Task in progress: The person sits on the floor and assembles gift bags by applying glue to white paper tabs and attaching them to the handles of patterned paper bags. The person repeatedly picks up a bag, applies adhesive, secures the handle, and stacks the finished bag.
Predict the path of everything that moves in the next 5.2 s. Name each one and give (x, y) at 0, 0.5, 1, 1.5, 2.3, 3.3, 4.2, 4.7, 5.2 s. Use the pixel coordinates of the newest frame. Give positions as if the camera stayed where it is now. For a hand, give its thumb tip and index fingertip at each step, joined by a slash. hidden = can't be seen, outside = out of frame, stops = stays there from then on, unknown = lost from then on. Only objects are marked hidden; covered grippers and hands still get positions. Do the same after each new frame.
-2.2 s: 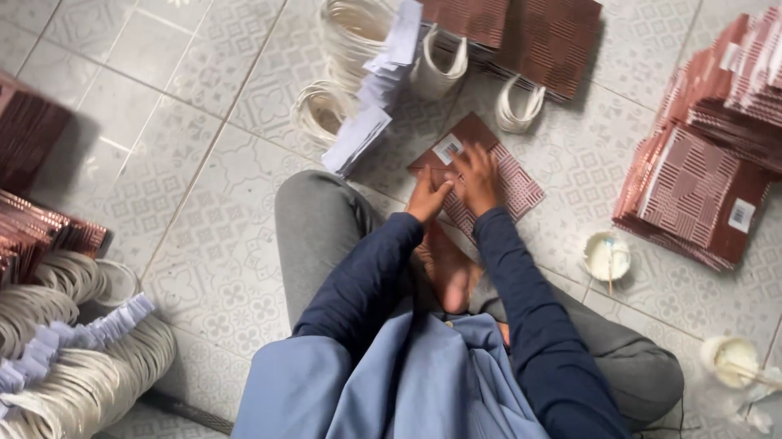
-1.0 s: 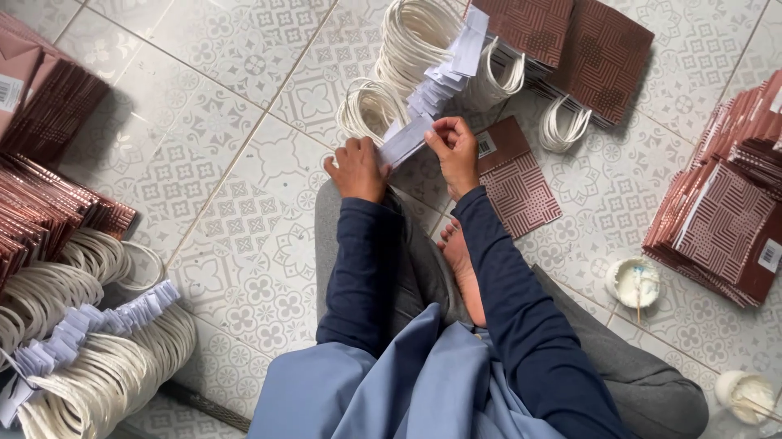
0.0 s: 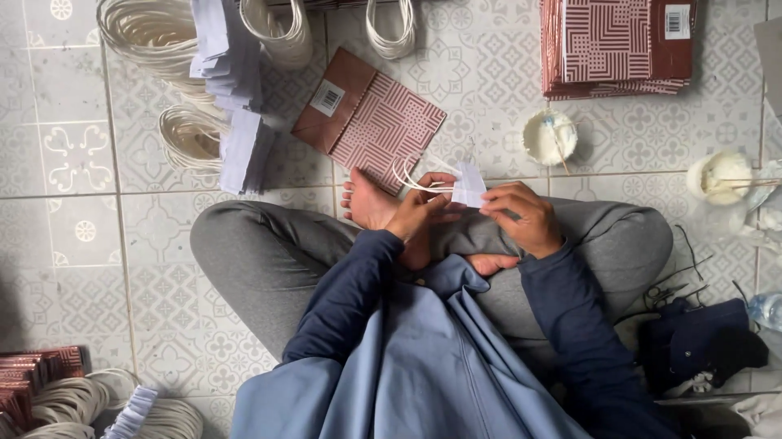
white cord handle with paper tab: (464, 185) (505, 189) (434, 173) (432, 172) (421, 162) stops
thin glue applicator stick: (558, 146) (558, 146) (558, 146) (566, 128) (558, 135) (462, 166) (470, 153) (457, 171) (425, 208)
left hand: (452, 194)/(452, 176) (453, 226)/(459, 229) (430, 179)/(445, 174) (422, 164)/(439, 186) (418, 169)/(434, 153) (413, 171)/(428, 147) (402, 161)/(425, 148) stops
right hand: (480, 209)/(484, 206) (543, 169)/(553, 164) (563, 168)/(593, 144) (574, 138)/(573, 125) (564, 139)/(562, 132) (475, 167)/(474, 164) (486, 159)/(476, 158) (474, 174)/(466, 172) (430, 213)/(426, 215)

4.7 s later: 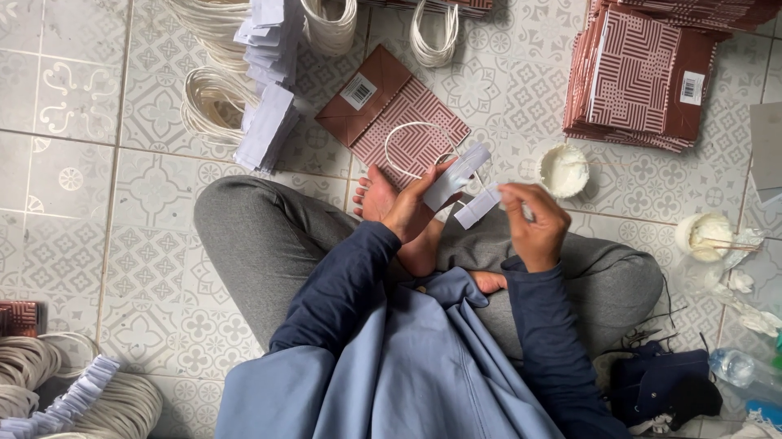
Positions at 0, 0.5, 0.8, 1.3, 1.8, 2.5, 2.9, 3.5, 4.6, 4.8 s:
white cord handle with paper tab: (451, 174) (452, 171) (452, 172) (452, 172) (453, 174) (453, 172) (452, 174) (448, 173) (562, 223) (616, 212)
thin glue applicator stick: (485, 185) (452, 216) (464, 191) (472, 192) (485, 183) (504, 166) (537, 169) (572, 176) stops
left hand: (433, 165)/(456, 160) (432, 165)/(456, 160) (433, 164)/(457, 160) (432, 164)/(458, 160) (434, 164)/(460, 162) (437, 164)/(461, 161) (427, 161)/(403, 165) (432, 164)/(458, 160) (462, 201)/(512, 243) (459, 208)/(458, 202)
right hand: (507, 192)/(500, 188) (462, 221)/(458, 222) (488, 191)/(482, 189) (480, 208)/(478, 206) (513, 185)/(514, 185) (528, 177)/(531, 174) (554, 187)/(559, 184) (580, 185)/(586, 187) (549, 179)/(555, 171) (593, 180)/(594, 172)

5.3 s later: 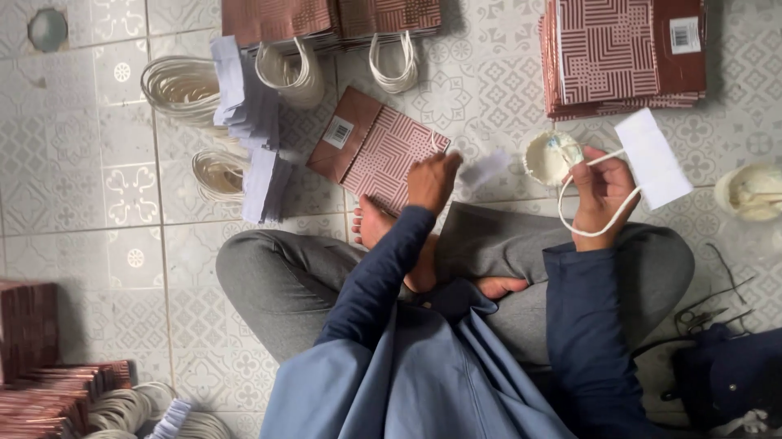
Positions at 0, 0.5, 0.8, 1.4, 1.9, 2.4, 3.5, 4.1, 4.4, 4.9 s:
white cord handle with paper tab: (641, 165) (568, 156) (532, 158) (433, 197) (435, 184) (429, 185) (436, 193) stops
white cord handle with paper tab: (480, 167) (497, 118) stops
left hand: (456, 166)/(458, 163) (423, 207)/(400, 155) (418, 197)/(404, 155) (401, 180)/(400, 176) (398, 180)/(400, 176) (404, 182)/(403, 178) (409, 181)/(409, 181) stops
right hand: (577, 163)/(591, 149) (572, 161)/(574, 157) (545, 161)/(548, 157) (465, 188)/(457, 183) (467, 175)/(460, 172) (452, 168)/(445, 164) (448, 172)/(446, 176) stops

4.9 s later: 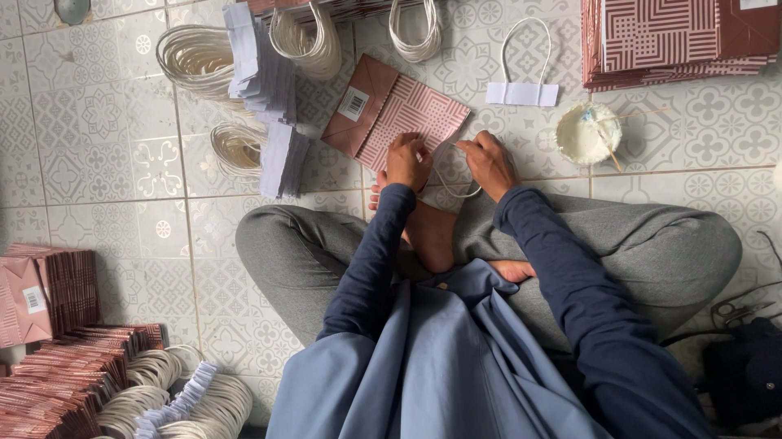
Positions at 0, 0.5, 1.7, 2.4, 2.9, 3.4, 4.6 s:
patterned copper paper bag: (396, 116) (395, 117) (387, 110) (388, 116) (391, 104) (384, 138) (388, 122)
white cord handle with paper tab: (452, 167) (452, 167) (459, 159) (467, 159) (470, 161) stops
white cord handle with paper tab: (522, 89) (522, 89) (522, 89) (522, 89) (522, 89) (522, 89) (488, 128)
left hand: (424, 153)/(424, 153) (432, 169)/(429, 161) (464, 144)/(464, 106) (466, 143)/(455, 101) (393, 139)/(374, 114) (378, 159)/(374, 152) (426, 168)/(444, 148)
right hand: (464, 147)/(465, 150) (464, 149)/(461, 150) (465, 113)/(464, 100) (466, 107)/(469, 100) (455, 115)/(451, 107) (423, 216)/(417, 204) (504, 147)/(509, 139)

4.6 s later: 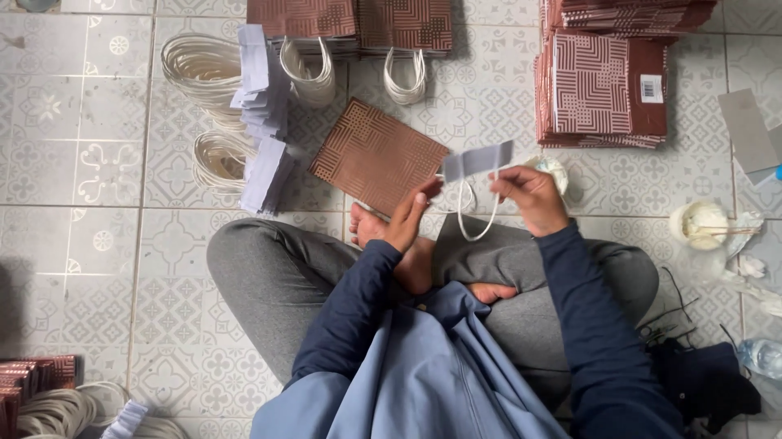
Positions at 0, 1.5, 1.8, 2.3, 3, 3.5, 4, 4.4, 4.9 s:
white cord handle with paper tab: (477, 166) (437, 186) (440, 187) (442, 187) (442, 186) stops
thin glue applicator stick: (556, 185) (556, 185) (553, 179) (549, 175) (556, 170) (460, 187) (430, 204) (470, 183) (435, 201)
left hand: (422, 194)/(437, 179) (426, 196)/(432, 195) (431, 200)/(434, 196) (436, 204)/(437, 197) (437, 203)/(438, 193) (436, 201)/(436, 188) stops
right hand: (491, 182)/(495, 176) (556, 208)/(574, 191) (555, 193)/(560, 181) (557, 183)/(558, 172) (573, 179)/(573, 169) (476, 192)/(476, 186) (439, 211)/(430, 210) (489, 189)/(485, 181) (451, 209)/(443, 207)

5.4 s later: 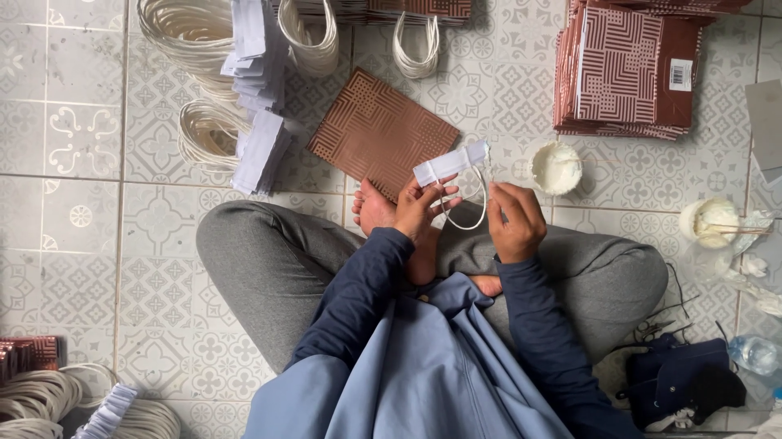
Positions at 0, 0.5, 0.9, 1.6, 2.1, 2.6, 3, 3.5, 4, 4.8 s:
white cord handle with paper tab: (451, 167) (448, 165) (449, 166) (455, 166) (456, 167) (458, 168) (454, 167) (456, 167) (455, 166) (504, 152)
thin glue applicator stick: (487, 174) (456, 180) (493, 168) (453, 179) (456, 186) (485, 171) (460, 178) (514, 156) (567, 178) (570, 179)
left hand: (444, 184)/(444, 172) (442, 184)/(440, 174) (445, 183)/(444, 171) (448, 184)/(447, 170) (450, 185)/(449, 172) (450, 186)/(451, 173) (449, 184)/(448, 171) (450, 185)/(450, 171) (448, 184)/(448, 173) (456, 195)/(455, 177)
right hand: (496, 188)/(487, 186) (462, 203)/(453, 202) (508, 185)/(508, 179) (482, 186)/(479, 180) (482, 189)/(478, 185) (511, 180)/(506, 175) (481, 197)/(474, 191) (532, 183)/(529, 172) (577, 194)/(575, 190) (516, 194)/(496, 198)

